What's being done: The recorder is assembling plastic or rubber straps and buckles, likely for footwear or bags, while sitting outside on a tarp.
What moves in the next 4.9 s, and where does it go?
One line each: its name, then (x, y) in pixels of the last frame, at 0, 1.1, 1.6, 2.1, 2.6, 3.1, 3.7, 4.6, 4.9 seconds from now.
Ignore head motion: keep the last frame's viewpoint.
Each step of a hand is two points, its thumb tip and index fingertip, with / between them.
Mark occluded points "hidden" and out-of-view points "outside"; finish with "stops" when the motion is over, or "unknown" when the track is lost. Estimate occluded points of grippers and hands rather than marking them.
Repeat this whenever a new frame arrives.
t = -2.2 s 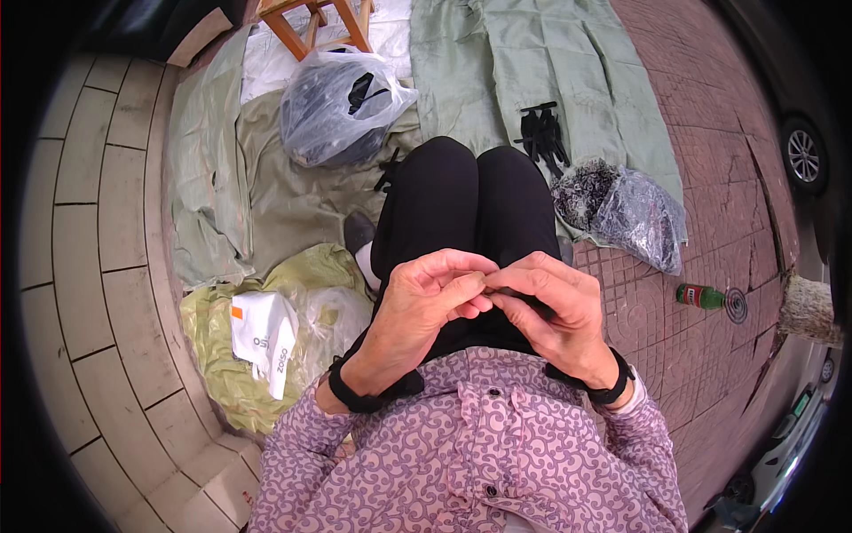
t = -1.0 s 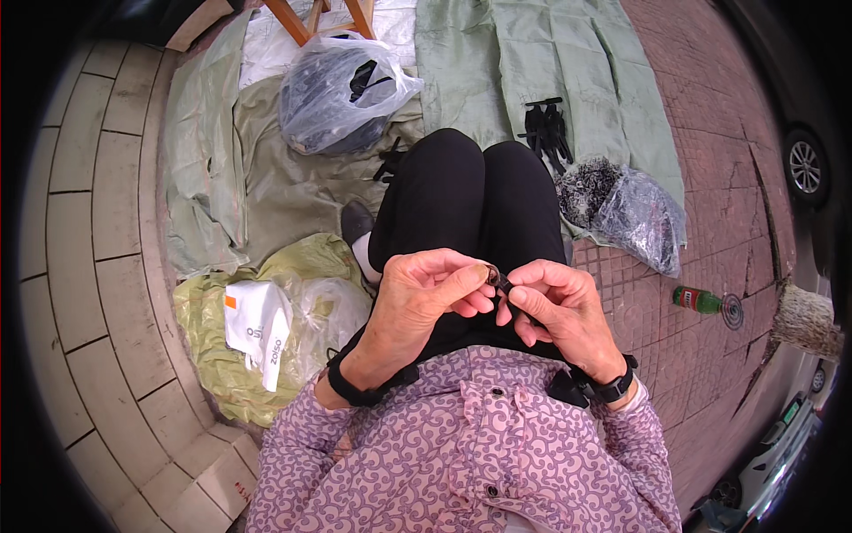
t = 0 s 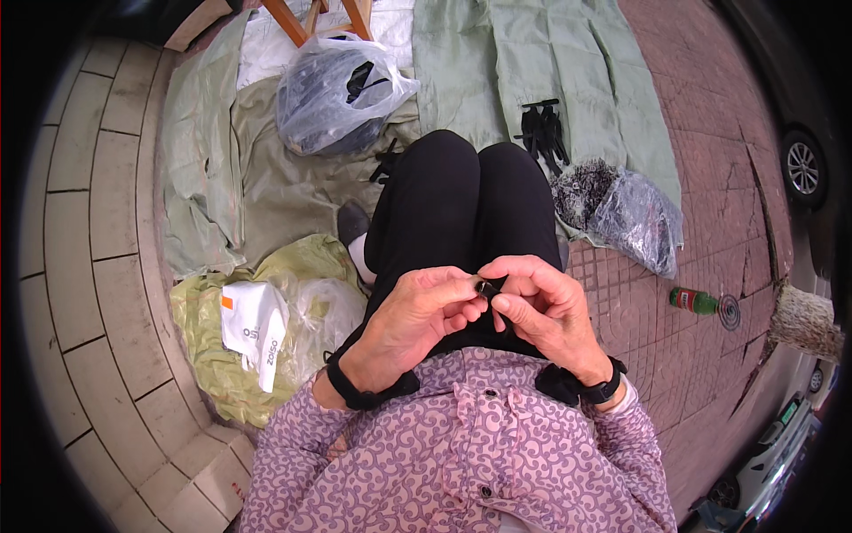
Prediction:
black strap: (495, 289) (518, 319) (511, 326) (502, 365) (501, 385) (502, 345) (504, 293) (518, 306) (528, 312)
small metal buckle: (482, 286) (495, 312) (506, 324) (492, 366) (496, 386) (514, 346) (522, 294) (526, 310) (535, 313)
left hand: (469, 278)/(480, 291) (484, 309)/(487, 302) (474, 321)/(467, 322) (481, 367)/(465, 371) (478, 385)/(466, 394) (479, 367)/(481, 352) (507, 318)/(503, 276) (521, 319)/(523, 288) (522, 328)/(530, 296)
right hand: (500, 301)/(487, 272) (496, 319)/(503, 302) (503, 331)/(510, 317) (491, 375)/(497, 363) (493, 391)/(500, 386) (508, 359)/(514, 344) (516, 309)/(512, 284) (544, 313)/(536, 307) (550, 314)/(546, 310)

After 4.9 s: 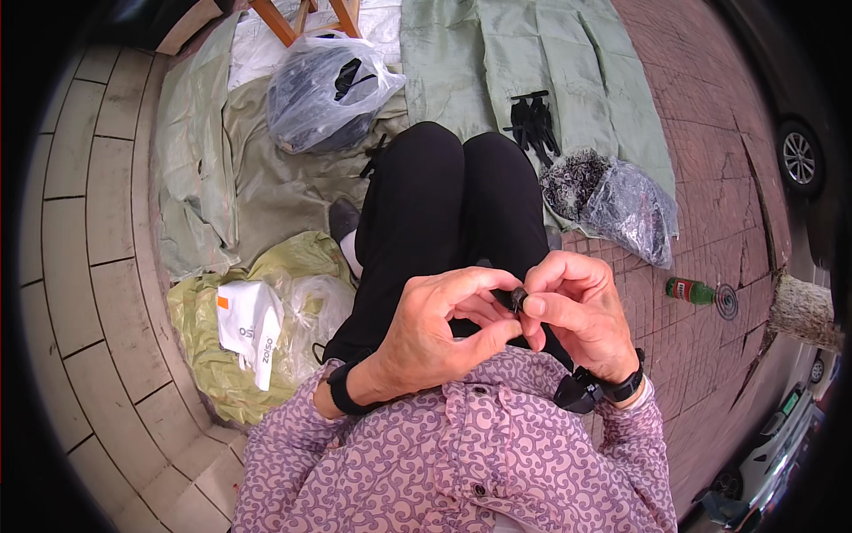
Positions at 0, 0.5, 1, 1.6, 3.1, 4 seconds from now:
black strap: (513, 300) (537, 287) (531, 275) (534, 280) (586, 288) (573, 303)
small metal buckle: (519, 301) (523, 297) (532, 268) (537, 274) (588, 277) (573, 267)
left hand: (508, 316)/(514, 284) (512, 311)/(507, 300) (514, 297)/(524, 279) (531, 248)/(529, 247) (583, 232)/(579, 232) (558, 232)/(546, 236)
right hand: (534, 302)/(530, 298) (539, 295)/(528, 280) (530, 290)/(545, 255) (534, 294)/(540, 265) (585, 288)/(596, 270) (570, 276)/(576, 260)

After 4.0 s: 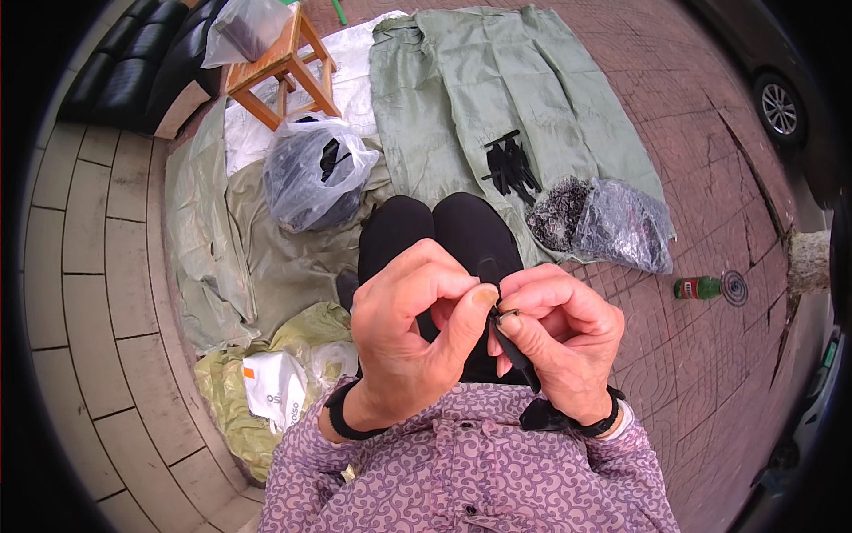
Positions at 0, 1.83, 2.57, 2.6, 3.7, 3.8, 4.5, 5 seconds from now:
black strap: (510, 344) (502, 345) (497, 393) (497, 393) (500, 407) (494, 402) (502, 358) (498, 329)
small metal buckle: (505, 313) (507, 332) (512, 383) (512, 384) (517, 393) (513, 388) (507, 356) (507, 352)
left hand: (485, 287)/(474, 293) (500, 349)/(494, 319) (499, 396)/(485, 364) (498, 395)/(484, 363) (493, 400)/(483, 374) (496, 399)/(487, 373) (496, 369)/(484, 327) (485, 324)/(484, 319)
right hand: (507, 321)/(507, 307) (500, 336)/(511, 316) (505, 377)/(517, 362) (504, 377)/(516, 361) (507, 391)/(522, 369) (505, 388)/(515, 365) (497, 356)/(517, 337) (488, 353)/(515, 335)

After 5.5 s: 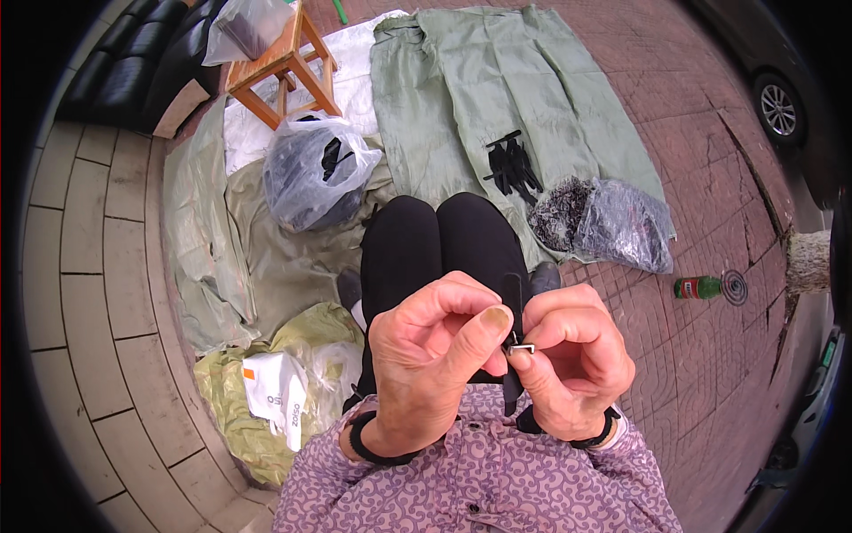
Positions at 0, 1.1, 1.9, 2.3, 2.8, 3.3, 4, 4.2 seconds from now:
black strap: (513, 326) (516, 357) (518, 367) (515, 369) (485, 327) (490, 332) (488, 321) (480, 315)
small metal buckle: (522, 349) (526, 344) (514, 325) (505, 333) (484, 322) (478, 306) hidden hidden
left hand: (500, 317)/(500, 316) (511, 299)/(499, 316) (503, 331)/(494, 325) (501, 351)/(490, 329) (487, 341)/(471, 328) (480, 320)/(466, 314) (480, 313)/(465, 310) (469, 304)/(458, 297)
right hand: (502, 350)/(532, 336) (506, 349)/(535, 332) (510, 343)/(523, 329) (502, 340)/(517, 321) (490, 330)/(495, 319) (497, 316)/(489, 315) (491, 307)/(487, 292) (497, 308)/(484, 292)

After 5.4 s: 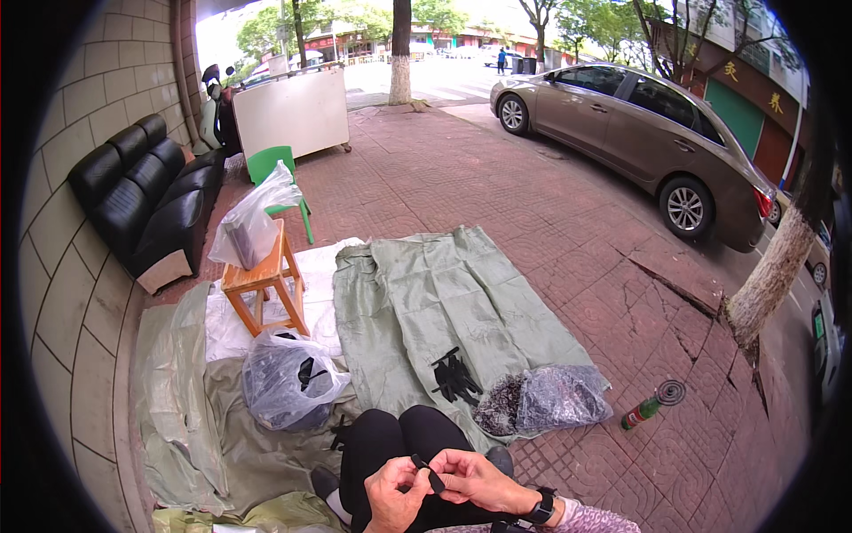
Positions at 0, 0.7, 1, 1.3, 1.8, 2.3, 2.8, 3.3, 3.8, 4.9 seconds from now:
black strap: (430, 474) (430, 477) (427, 482) (429, 479) (432, 488) (433, 492) (434, 508) (437, 515) (429, 515) (427, 465)
small metal buckle: hidden hidden hidden hidden hidden (445, 487) (451, 504) (452, 510) hidden (442, 468)
left hand: (424, 470)/(418, 464) (428, 473)/(427, 471) (424, 477)/(423, 474) (426, 473)/(421, 470) (429, 478)/(422, 476) (436, 492)/(434, 479) (431, 513)/(429, 509) (423, 512)/(427, 513) (452, 516)/(440, 509) (423, 482)/(426, 470)
right hand: (435, 480)/(429, 476) (437, 478)/(432, 478) (434, 480)/(431, 479) (439, 475)/(436, 474) (443, 477)/(444, 480) (456, 489)/(448, 484) (461, 503)/(459, 503) (462, 503)/(463, 505) (453, 504)/(453, 512) (457, 469)/(453, 476)

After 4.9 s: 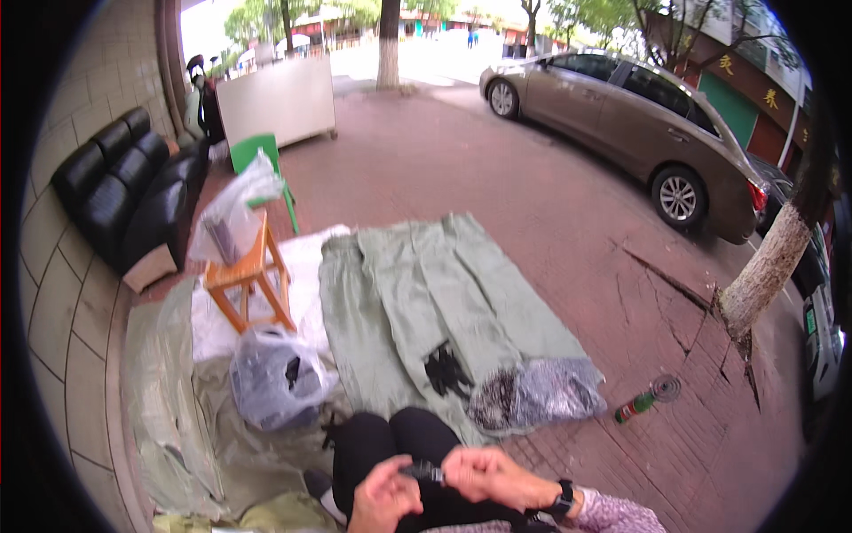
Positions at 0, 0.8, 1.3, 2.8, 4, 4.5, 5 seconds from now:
black strap: (421, 472) (451, 428) (460, 438) (461, 469) (474, 466) (447, 353) hidden
small metal buckle: (437, 474) (438, 446) (447, 457) (443, 476) hidden hidden hidden
left hand: (417, 490)/(420, 476) (441, 455)/(441, 451) (446, 465)/(439, 462) (439, 482)/(438, 475) (444, 464)/(450, 458) (372, 399)/(424, 380) (344, 413)/(372, 396)
right hand: (452, 476)/(448, 482) (463, 445)/(462, 435) (462, 450)/(454, 453) (434, 457)/(436, 466) (468, 421)/(475, 424) (452, 366)/(459, 364) (389, 419)/(385, 412)

